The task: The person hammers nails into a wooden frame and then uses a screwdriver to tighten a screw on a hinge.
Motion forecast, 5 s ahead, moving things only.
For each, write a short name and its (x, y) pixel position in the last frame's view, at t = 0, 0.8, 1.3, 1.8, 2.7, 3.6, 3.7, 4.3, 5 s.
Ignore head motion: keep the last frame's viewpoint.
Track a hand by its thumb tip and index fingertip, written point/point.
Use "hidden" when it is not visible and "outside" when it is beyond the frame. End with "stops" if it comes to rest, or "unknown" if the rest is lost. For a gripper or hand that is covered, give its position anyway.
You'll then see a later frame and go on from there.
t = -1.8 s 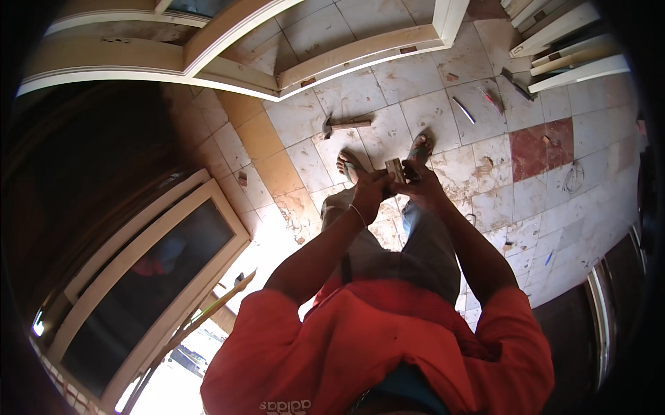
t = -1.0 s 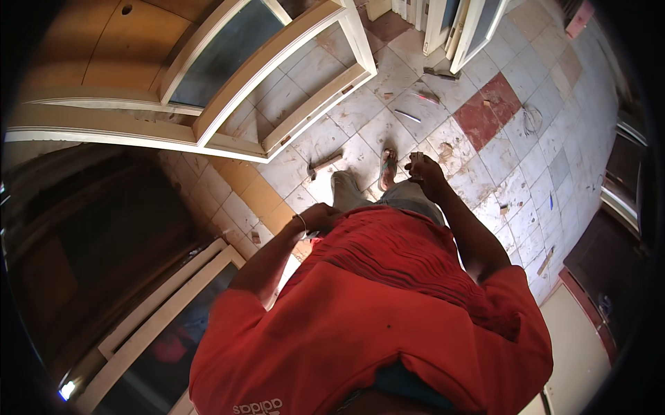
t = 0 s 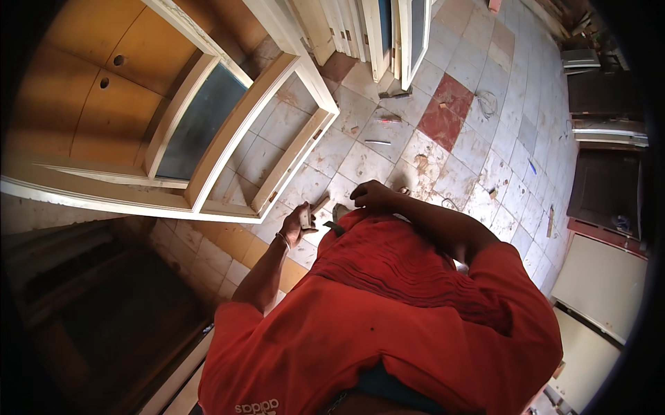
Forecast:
brass hinge: (308, 218) (415, 130) (419, 112) hidden hidden hidden hidden hidden hidden
left hand: (305, 201)/(314, 209) (433, 144)/(429, 139) (424, 120)/(422, 110) (457, 71)/(447, 76) (526, 102)/(523, 107) (456, 131)/(448, 132) (455, 131)/(446, 132) (464, 96)/(458, 99) (494, 100)/(492, 103)
right hand: (357, 204)/(353, 197) (445, 157)/(441, 160) (471, 146)/(468, 143) (484, 105)/(484, 102) (540, 113)/(540, 116) (514, 115)/(513, 119) (512, 112)/(511, 115) (474, 62)/(472, 67) (460, 57)/(461, 58)

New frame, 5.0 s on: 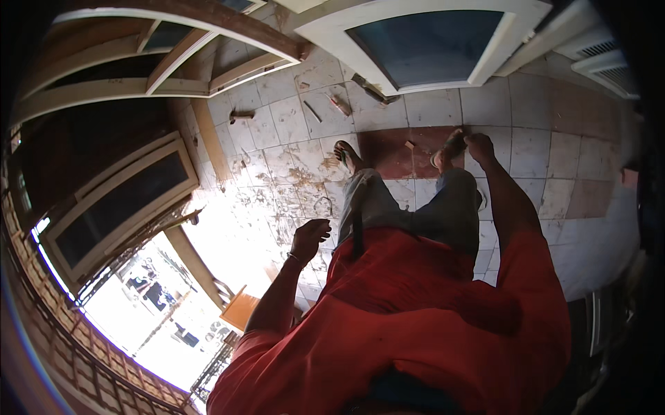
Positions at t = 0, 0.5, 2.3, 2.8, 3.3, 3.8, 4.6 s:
claw hammer with wooden handle: (241, 115) (241, 115) (399, 266) (462, 255) (519, 242) (567, 242) (608, 188)
small white window frame with blue glass: (428, 47) (428, 47) (428, 47) (439, 36) (454, 70) (480, 102) (512, 62)
left hand: (323, 227)/(327, 225) (272, 198)/(277, 195) (260, 130)/(259, 119) (460, 4)/outside (480, 92)/(479, 56) (512, 133)/(517, 101) (600, 73)/(590, 43)
right hand: (466, 141)/(470, 142) (355, 139)/(365, 139) (398, 258)/(394, 264) (447, 253)/(442, 258) (497, 244)/(496, 247) (548, 248)/(548, 249) (595, 197)/(596, 194)

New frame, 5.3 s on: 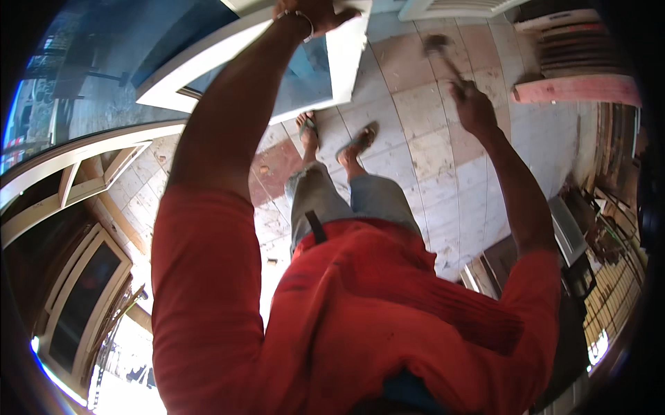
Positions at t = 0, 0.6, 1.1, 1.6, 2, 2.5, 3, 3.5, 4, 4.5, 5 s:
claw hammer with wooden handle: (450, 65) (347, 140) (343, 164) (366, 150) (367, 171) (410, 82) (391, 135) (390, 165) (427, 133) (397, 168) (404, 151)
small white window frame with blue glass: (286, 73) (288, 65) (284, 69) (291, 79) (291, 81) (301, 86) (305, 88) (305, 93) (307, 112) (340, 134) (313, 132)
brass hinge: hidden (368, 47) (368, 47) (368, 47) (368, 47) (368, 47) (368, 47) (368, 47) (368, 47) (368, 47) (364, 104)
left hand: (358, 16)/outside (352, 8)/outside (352, 12)/outside (348, 19)/(317, 2) (347, 26)/(317, 5) (366, 44)/(328, 28) (364, 43)/(326, 25) (368, 52)/(331, 31) (383, 96)/(346, 71) (393, 90)/(391, 81) (371, 92)/(373, 90)
right hand: (451, 82)/(459, 89) (373, 150)/(385, 137) (376, 168)/(378, 143) (383, 155)/(394, 136) (394, 147)/(402, 132) (419, 103)/(428, 100) (410, 139)/(416, 126) (414, 159)/(417, 135) (416, 153)/(416, 159) (398, 166)/(390, 168) (406, 160)/(396, 162)

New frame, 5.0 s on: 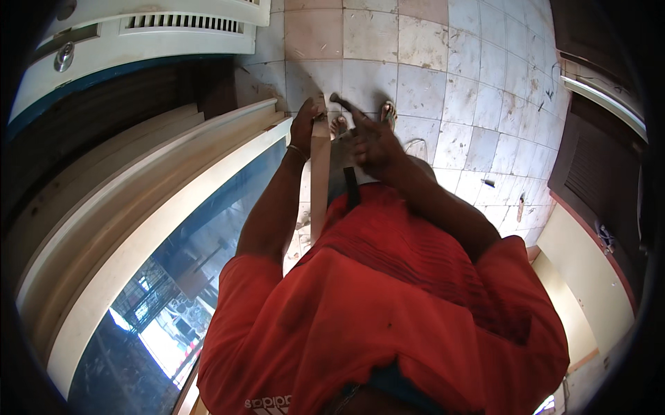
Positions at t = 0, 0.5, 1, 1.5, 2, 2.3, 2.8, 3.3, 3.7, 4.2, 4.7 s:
claw hammer with wooden handle: (359, 121) (375, 124) (374, 117) (385, 123) (401, 135) (408, 133) (396, 110) (323, 98) (227, 92) (268, 97) outside
small white window frame with blue glass: (320, 171) (322, 171) (319, 172) (317, 169) (325, 173) (340, 177) (335, 175) (301, 169) (256, 185) (251, 171) (251, 171)
brass hinge: (319, 114) (321, 113) (317, 109) (316, 112) (328, 114) (325, 112) (296, 113) (247, 122) (238, 209) (233, 186) outside
left hand: (308, 108)/(311, 100) (305, 100)/(314, 97) (315, 105)/(317, 102) (306, 103)/(315, 100) (324, 102)/(328, 112) (309, 98)/(316, 107) (274, 107)/(284, 107) (227, 120)/(226, 105) (226, 212)/(216, 195) (216, 186)/(217, 168) outside
right hand: (370, 122)/(365, 135) (379, 126)/(378, 139) (374, 119)/(368, 131) (389, 125)/(384, 134) (402, 133)/(395, 144) (408, 130)/(404, 141) (390, 134)/(390, 137) (299, 137)/(313, 134) (215, 135)/(232, 113) (276, 135)/(285, 125) (384, 10)/(376, 4)

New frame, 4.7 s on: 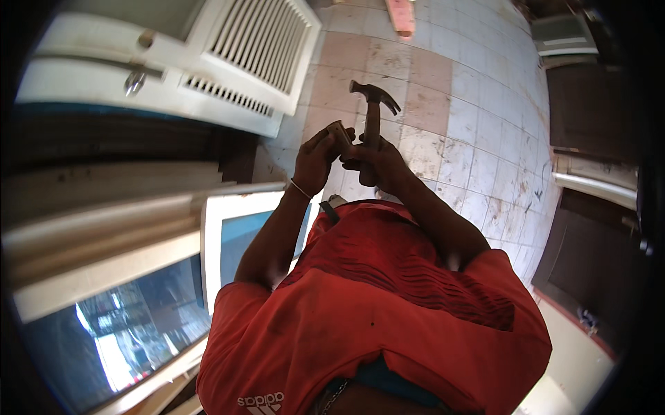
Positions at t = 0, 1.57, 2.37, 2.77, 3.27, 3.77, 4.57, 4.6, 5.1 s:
claw hammer with wooden handle: (372, 121) outside outside outside outside outside outside outside outside
brass hinge: (341, 138) (511, 1) outside outside outside outside outside outside hidden
left hand: (334, 136)/(342, 123) outside outside outside outside outside outside outside outside
right hand: (351, 150)/(353, 140) (515, 4)/(518, 10) outside outside outside outside outside outside outside

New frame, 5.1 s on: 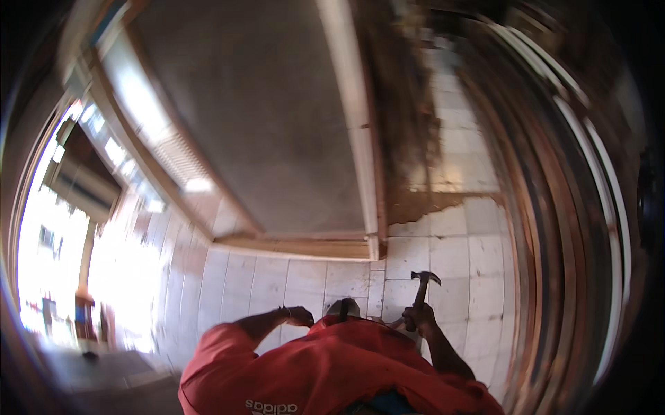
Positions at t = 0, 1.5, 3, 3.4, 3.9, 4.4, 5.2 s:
claw hammer with wooden handle: (421, 294) (283, 255) hidden (153, 214) (117, 219) (94, 201) (108, 205)
left hand: (312, 328)/(310, 324) (229, 341)/(236, 342) (147, 288)/(146, 287) (130, 270)/(128, 277) (117, 220)/(121, 220) (94, 200)/(94, 200) (108, 203)/(109, 203)
right hand: (405, 310)/(407, 311) (279, 262)/(282, 264) (188, 236)/(191, 237) (155, 218)/(158, 217) (116, 218)/(118, 216) (129, 178)/(130, 172) (123, 190)/(125, 185)

